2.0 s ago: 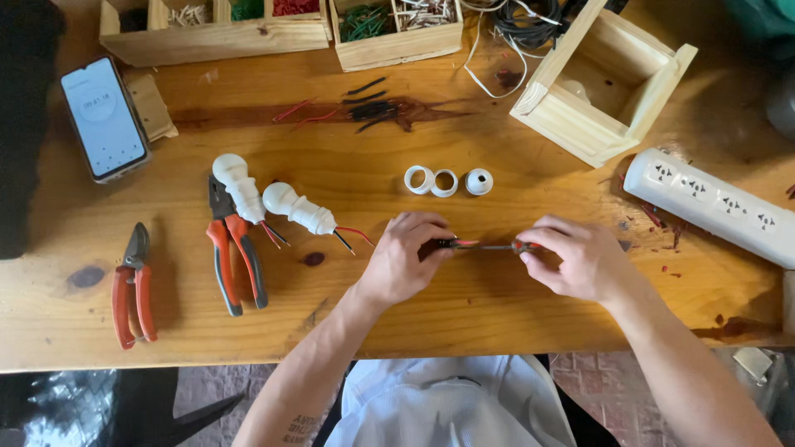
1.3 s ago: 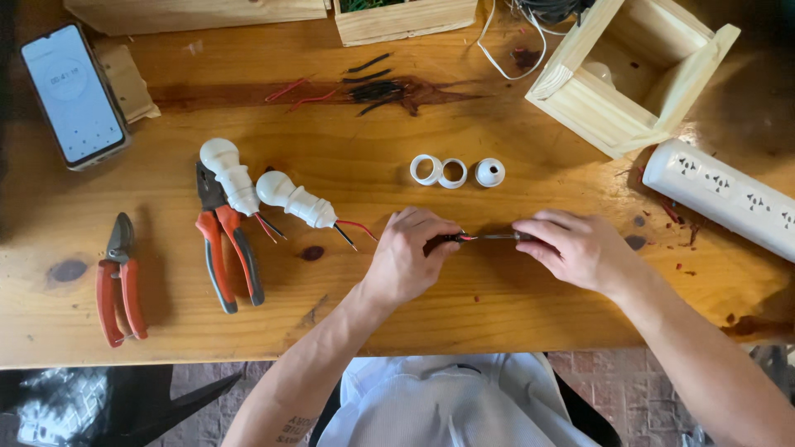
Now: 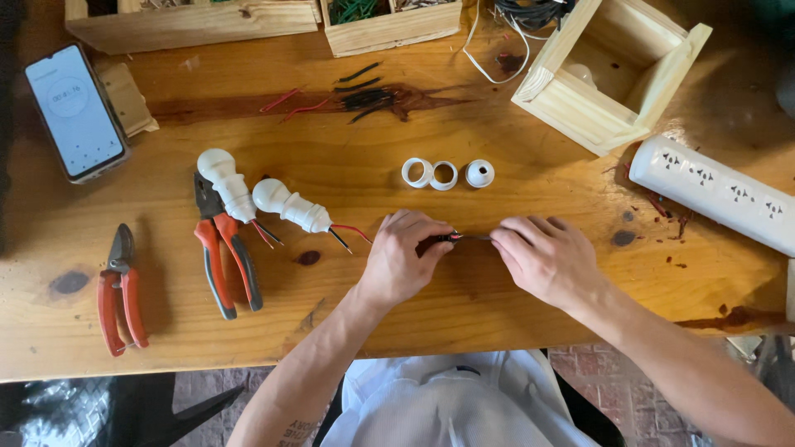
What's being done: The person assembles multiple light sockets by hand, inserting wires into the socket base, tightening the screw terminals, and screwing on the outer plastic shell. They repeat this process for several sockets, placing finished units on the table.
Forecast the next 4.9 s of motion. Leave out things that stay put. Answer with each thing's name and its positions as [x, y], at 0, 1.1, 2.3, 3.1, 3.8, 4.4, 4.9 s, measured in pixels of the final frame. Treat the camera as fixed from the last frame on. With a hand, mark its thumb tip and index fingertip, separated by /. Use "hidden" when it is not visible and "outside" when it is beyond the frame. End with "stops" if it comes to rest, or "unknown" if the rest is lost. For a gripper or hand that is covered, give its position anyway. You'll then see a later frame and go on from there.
red-handled screwdriver: [488, 237] hidden [498, 221] stops
black and metal socket core: [437, 238] [439, 238] [446, 242] [445, 239] [448, 229] [468, 176] [469, 180]
short red wire: [456, 236] [458, 236] [272, 103] hidden hidden hidden hidden
left hand: [447, 244]/[449, 231] [448, 246]/[447, 231] [449, 251]/[444, 236] [452, 250]/[447, 235] [457, 242]/[462, 217] [475, 193]/[458, 166] [481, 197]/[461, 167]
right hand: [500, 242]/[494, 238] [487, 223]/[485, 218] [291, 111]/[277, 100] [368, 125]/[372, 123] [477, 191]/[478, 156] [495, 198]/[498, 161] [488, 198]/[509, 188]

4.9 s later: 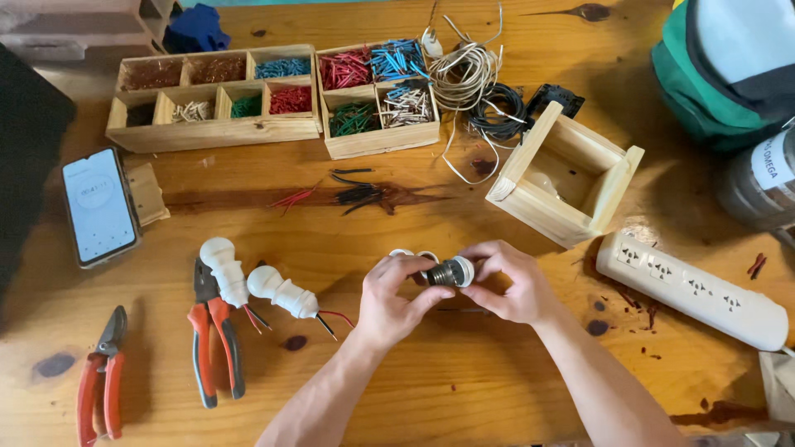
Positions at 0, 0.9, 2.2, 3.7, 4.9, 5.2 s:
black and metal socket core: [441, 273] [443, 273] [443, 271] [403, 247] [443, 276] [446, 276]
white domed socket cap: [463, 271] [465, 270] [462, 269] [394, 250] [431, 271] [439, 275]
white threaded socket sleeve: [427, 256] [427, 256] [427, 256] [426, 268] [466, 276] [462, 276]
left hand: [453, 289]/[434, 262] [452, 290]/[437, 262] [453, 284]/[443, 263] [415, 260]/[398, 233] [449, 294]/[449, 259] [447, 298]/[449, 256]
right hand: [461, 289]/[479, 280] [458, 287]/[480, 284] [457, 285]/[463, 256] [427, 277]/[420, 254] [464, 294]/[463, 259] [463, 293]/[461, 261]

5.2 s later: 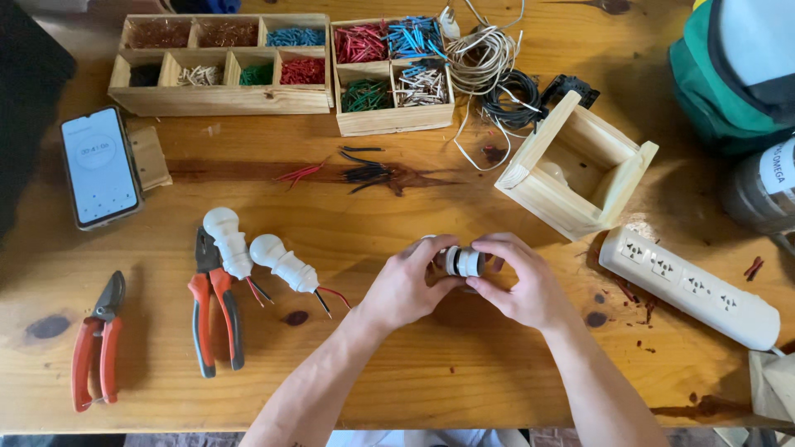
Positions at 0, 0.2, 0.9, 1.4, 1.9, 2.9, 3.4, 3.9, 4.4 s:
left hand: [454, 282]/[459, 240] [460, 284]/[460, 245] [459, 282]/[464, 249] [462, 285]/[470, 255] stops
right hand: [471, 278]/[472, 246] [470, 280]/[473, 246] [472, 282]/[476, 247] [477, 263]/[473, 268] [469, 276]/[473, 255] [478, 258]/[470, 266] [479, 261]/[472, 272] [475, 265]/[476, 275] [470, 264]/[470, 257]

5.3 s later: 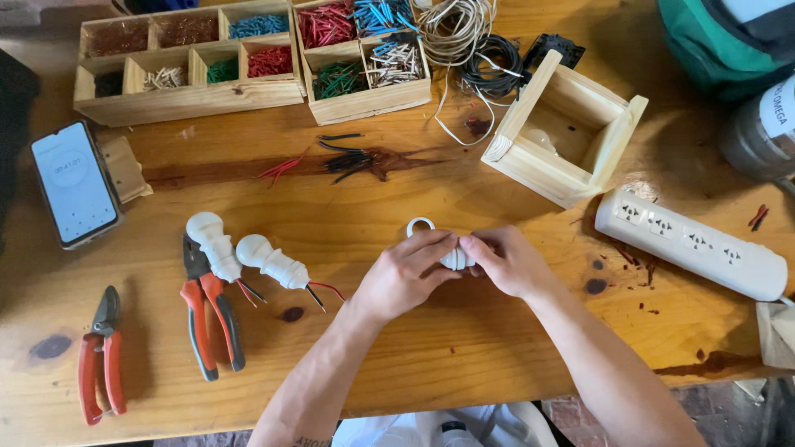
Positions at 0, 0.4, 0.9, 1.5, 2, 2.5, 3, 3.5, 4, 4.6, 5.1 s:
black and metal socket core: hidden hidden hidden hidden hidden hidden hidden hidden [429, 222] [440, 231] [444, 233]
white domed socket cap: [447, 257] [439, 248] [442, 254] [439, 250] [438, 248] [440, 250] [438, 254] [430, 252] [401, 226] [416, 232] [420, 233]
white threaded socket sleeve: [462, 255] [458, 245] [458, 251] [456, 248] [455, 245] [455, 246] [455, 251] [446, 249] [418, 223] [429, 231] [435, 232]
white socket ring: [420, 227] [420, 227] [420, 227] [420, 227] [420, 227] [420, 227] [420, 227] hidden hidden [454, 230] [455, 234]
left hand: [457, 272]/[455, 240] [452, 268]/[447, 231] [455, 271]/[452, 237] [453, 268]/[447, 235] [451, 266]/[447, 233] [452, 267]/[448, 234] [449, 269]/[448, 238] [444, 268]/[443, 235] [421, 250]/[411, 212] [426, 251]/[424, 214] [434, 252]/[431, 215]
right hand: [461, 241]/[462, 262] [460, 258]/[455, 230] [460, 245]/[464, 257] [458, 252]/[454, 228] [457, 251]/[452, 227] [455, 246]/[455, 245] [454, 238]/[457, 253] [446, 237]/[452, 253] [440, 200]/[455, 246] [444, 246]/[444, 215] [448, 253]/[444, 219]

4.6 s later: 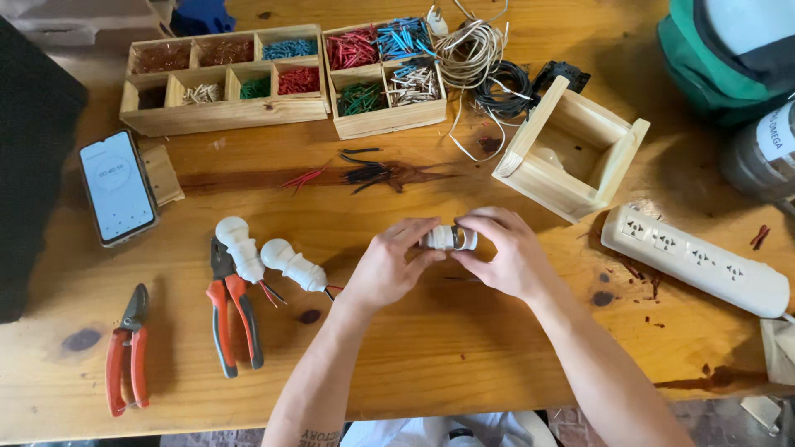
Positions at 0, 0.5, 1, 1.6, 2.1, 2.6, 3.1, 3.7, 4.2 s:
white domed socket cap: [432, 237] [438, 237] [445, 245] [437, 241] [441, 240] [440, 244] [437, 244] [444, 252] [464, 210]
white threaded socket sleeve: [445, 237] [452, 236] [459, 243] [453, 239] [457, 239] [456, 241] [453, 243] [459, 250] [455, 212]
white socket ring: [467, 237] [469, 240] [472, 244] [469, 239] [474, 240] [473, 241] [471, 241] [472, 249] [447, 213]
left hand: [441, 256]/[440, 221] [448, 257]/[447, 222] [451, 263]/[452, 228] [450, 259]/[450, 225] [456, 262]/[455, 228] [453, 262]/[450, 226] [451, 264]/[450, 228] [452, 270]/[455, 237] [443, 249]/[446, 229]
right hand: [457, 252]/[458, 223] [461, 259]/[459, 226] [473, 248]/[462, 235] [469, 258]/[465, 223] [493, 224]/[468, 211] [466, 262]/[464, 211] [463, 263]/[463, 223] [472, 255]/[464, 241] [447, 233]/[453, 197]

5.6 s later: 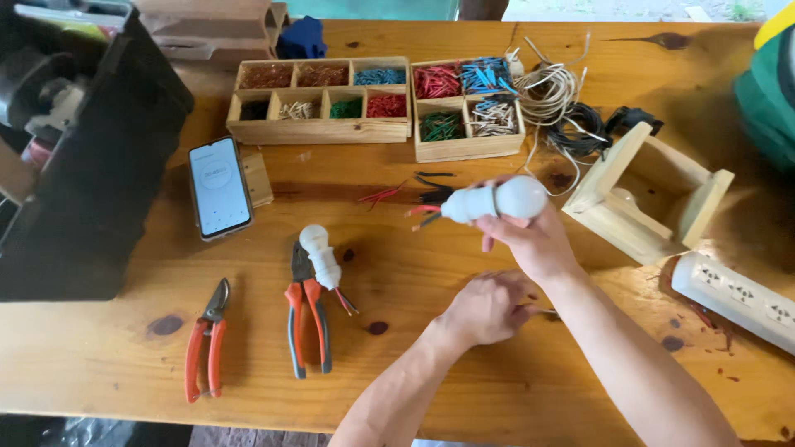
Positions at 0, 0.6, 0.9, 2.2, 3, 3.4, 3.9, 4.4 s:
white bulb in wired socket: [494, 202] [525, 255] [524, 276] [518, 270] [520, 270] [518, 268] [518, 262] [516, 259]
left hand: [533, 310]/[531, 300] [509, 274]/[496, 240] [527, 294]/[519, 262] [517, 278]/[513, 260] [518, 274]/[513, 262] [508, 263]/[508, 263] [510, 259]/[509, 253] [508, 256]/[505, 255]
right hand: [465, 232]/[473, 192] [552, 285]/[534, 242] [554, 270]/[531, 270] [539, 294]/[531, 260] [533, 288]/[533, 256] [532, 286]/[543, 258] [537, 278]/[537, 247] [533, 282]/[538, 237]

